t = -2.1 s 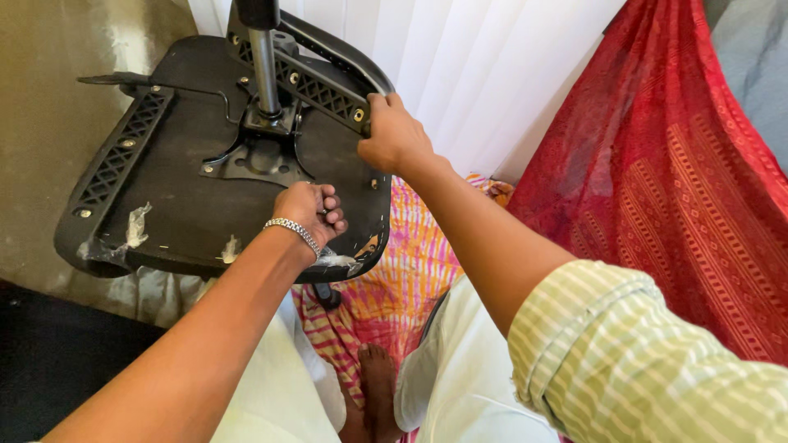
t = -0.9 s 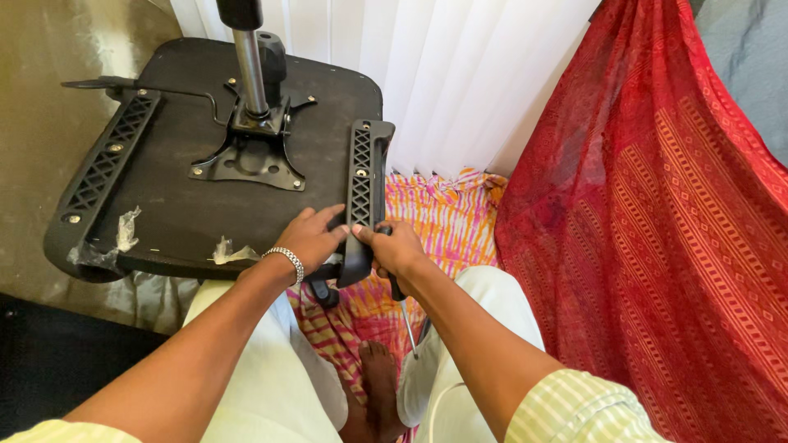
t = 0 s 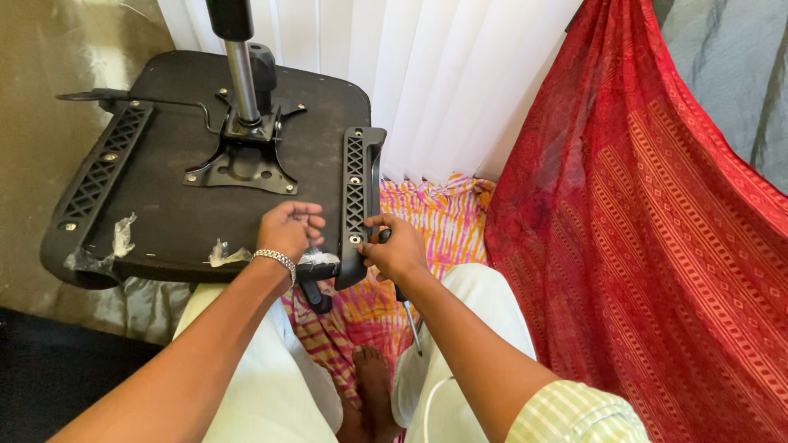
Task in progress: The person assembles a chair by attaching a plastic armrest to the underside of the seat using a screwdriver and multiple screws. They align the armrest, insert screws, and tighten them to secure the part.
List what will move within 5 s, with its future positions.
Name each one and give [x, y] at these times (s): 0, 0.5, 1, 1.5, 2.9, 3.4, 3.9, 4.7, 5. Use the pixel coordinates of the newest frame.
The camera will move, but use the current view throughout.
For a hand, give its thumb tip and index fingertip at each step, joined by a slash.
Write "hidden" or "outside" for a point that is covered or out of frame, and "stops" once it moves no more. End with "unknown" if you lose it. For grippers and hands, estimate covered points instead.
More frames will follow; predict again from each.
black-handled screwdriver: [404, 299] [379, 233] [411, 321] [400, 299] [404, 298] [411, 298] [394, 293] stops
left hand: [308, 226]/[318, 210] [346, 227]/[338, 195] [343, 230]/[346, 208] [364, 280]/[329, 222] [365, 274]/[336, 220] [367, 273]/[339, 221] [366, 275]/[338, 226] [338, 266]/[339, 234] [334, 266]/[336, 234]
right hand: [360, 248]/[366, 227] [357, 245]/[357, 220] [361, 233]/[365, 233] [364, 239]/[371, 240] [373, 237]/[372, 239] [367, 239]/[367, 242] [357, 242]/[373, 240] [366, 241]/[375, 245] [357, 241]/[372, 241]

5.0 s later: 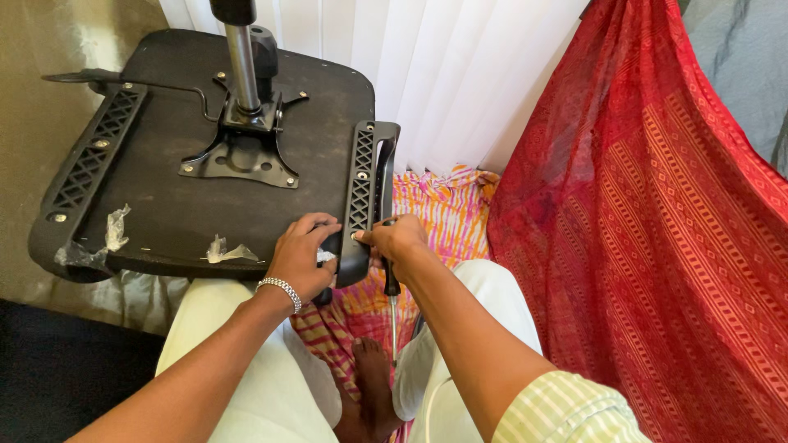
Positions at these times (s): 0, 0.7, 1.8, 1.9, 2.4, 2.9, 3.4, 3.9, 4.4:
black-handled screwdriver: [392, 289] [388, 288] [403, 289] [404, 288] [399, 255] [378, 202] [408, 282] [388, 308] [396, 303]
left hand: [334, 262]/[337, 228] [337, 262]/[340, 228] [360, 264]/[350, 225] [359, 263]/[351, 224] [357, 262]/[349, 224] [357, 268]/[350, 228] [354, 267]/[349, 226] [360, 265]/[354, 222] [239, 217]/[202, 178]
right hand: [359, 235]/[375, 236] [363, 238]/[380, 230] [360, 238]/[373, 219] [360, 238]/[373, 218] [377, 184]/[373, 192] [393, 115]/[386, 167] [401, 194]/[405, 215] [366, 232]/[368, 250] [360, 238]/[371, 251]

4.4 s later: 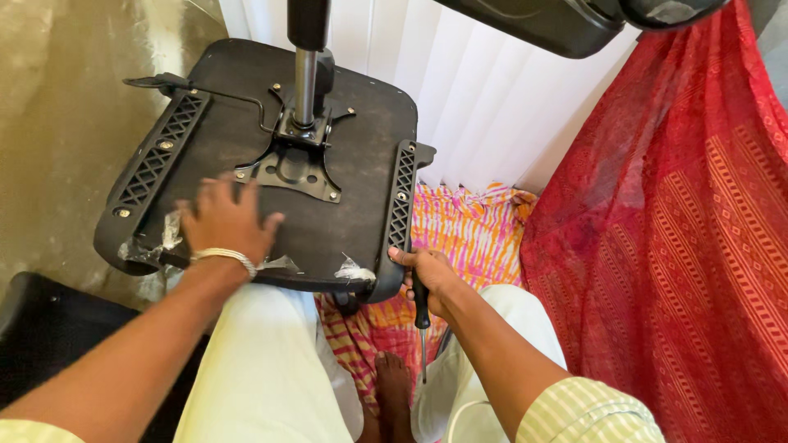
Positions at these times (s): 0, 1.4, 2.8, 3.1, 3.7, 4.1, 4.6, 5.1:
black plastic armrest: [400, 212] [396, 169] [402, 230] [406, 229] [410, 207] [400, 209] [403, 222] [411, 232]
black-handled screwdriver: [422, 317] [438, 266] [424, 332] [422, 329] [429, 300] [423, 299] [427, 324] [439, 332]
black office chair: [272, 170] [278, 161] [275, 188] [277, 185] [277, 179] [272, 183] [274, 186] [302, 190]
left hand: [280, 221]/[250, 181] [182, 223]/[131, 258] [172, 209]/[156, 237] [168, 221]/[159, 231] [168, 216]/[155, 221] [159, 212]/[145, 224] [152, 210]/[126, 208] [405, 293]/[395, 235]
right hand: [392, 251]/[401, 264] [398, 206]/[411, 218] [388, 275]/[399, 267] [392, 276]/[396, 265] [403, 254]/[404, 242] [392, 248]/[395, 244] [389, 266]/[395, 266] [393, 273]/[406, 269]

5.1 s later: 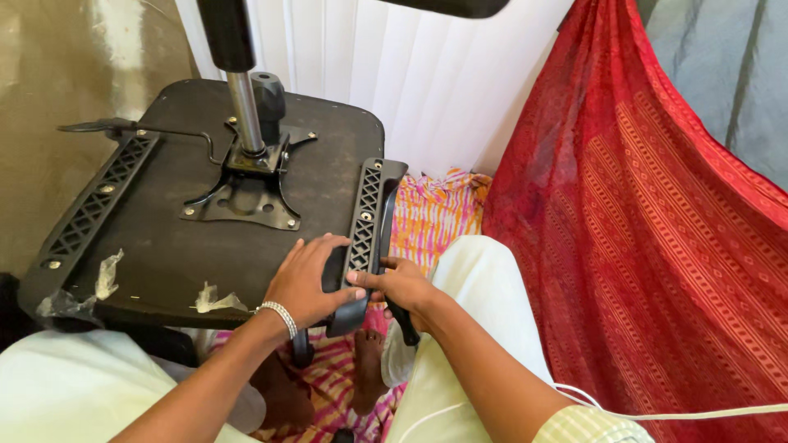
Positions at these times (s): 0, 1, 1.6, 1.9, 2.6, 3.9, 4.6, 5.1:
black plastic armrest: [364, 234] [360, 239] [361, 238] [361, 238] [363, 236] [363, 251] [361, 242] [363, 242]
black-handled screwdriver: [406, 329] [379, 229] [377, 228] [375, 228] [372, 223] [359, 200] [363, 208] [364, 206]
left hand: [364, 294]/[348, 239] [357, 299]/[346, 252] [357, 318]/[345, 238] stops
right hand: [352, 277]/[367, 272] [383, 113]/[375, 171] [376, 130]/[370, 182] [367, 129]/[367, 182] [354, 126]/[364, 179] [355, 216]/[334, 173] [357, 218]/[340, 159] [354, 214]/[339, 164]

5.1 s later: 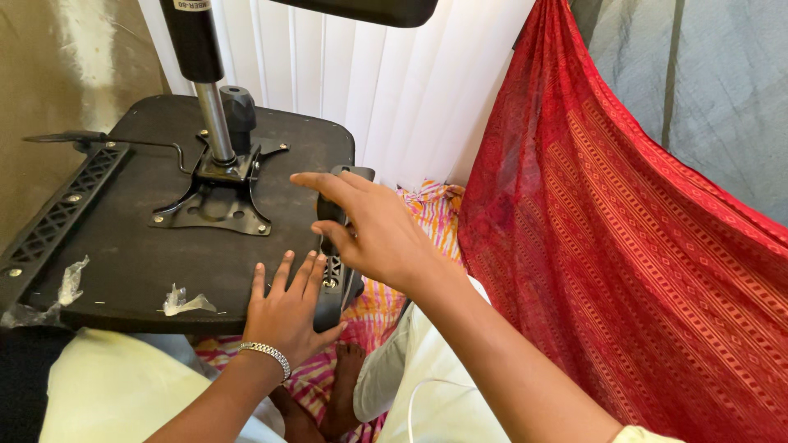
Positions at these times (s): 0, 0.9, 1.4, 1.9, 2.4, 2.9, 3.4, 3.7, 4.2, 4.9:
right hand: [321, 227]/[303, 178] [311, 221]/[293, 164] [317, 218]/[305, 162] [316, 220]/[302, 170] [309, 222]/[302, 173] [313, 219]/[301, 169] [316, 220]/[309, 168] [322, 217]/[325, 186] [319, 206]/[345, 177] [307, 225]/[290, 179]

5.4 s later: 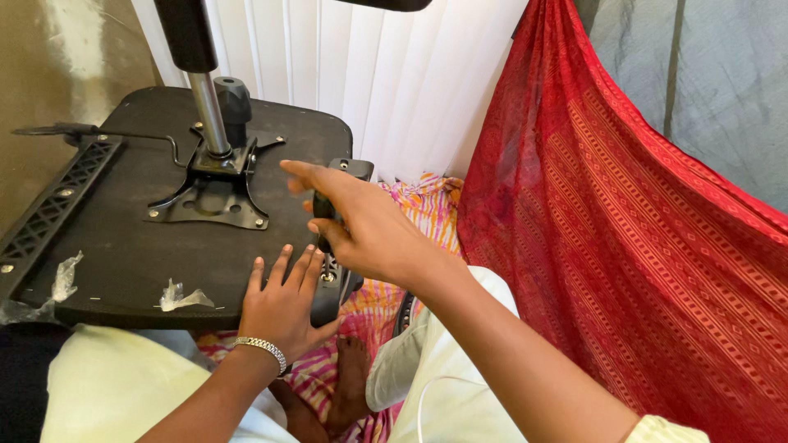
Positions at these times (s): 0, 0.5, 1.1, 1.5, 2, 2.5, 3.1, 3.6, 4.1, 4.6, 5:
black plastic armrest: [331, 256] [332, 238] [330, 244] [333, 238] [331, 261] [334, 242] [333, 246] [334, 245] [334, 237] [333, 247] [334, 239]
black-handled screwdriver: [324, 214] [346, 207] [338, 207] [352, 209] [334, 209] [343, 205] [336, 209] [336, 202] [349, 201] [329, 211] [347, 201]
right hand: [309, 220]/[287, 167] [340, 207]/[326, 149] [327, 205]/[321, 171] [331, 205]/[345, 174] [309, 208]/[342, 184] [304, 205]/[347, 193] [316, 205]/[322, 181] [300, 204]/[338, 194] [326, 212]/[336, 187] [316, 222]/[295, 166] [318, 205]/[352, 196]

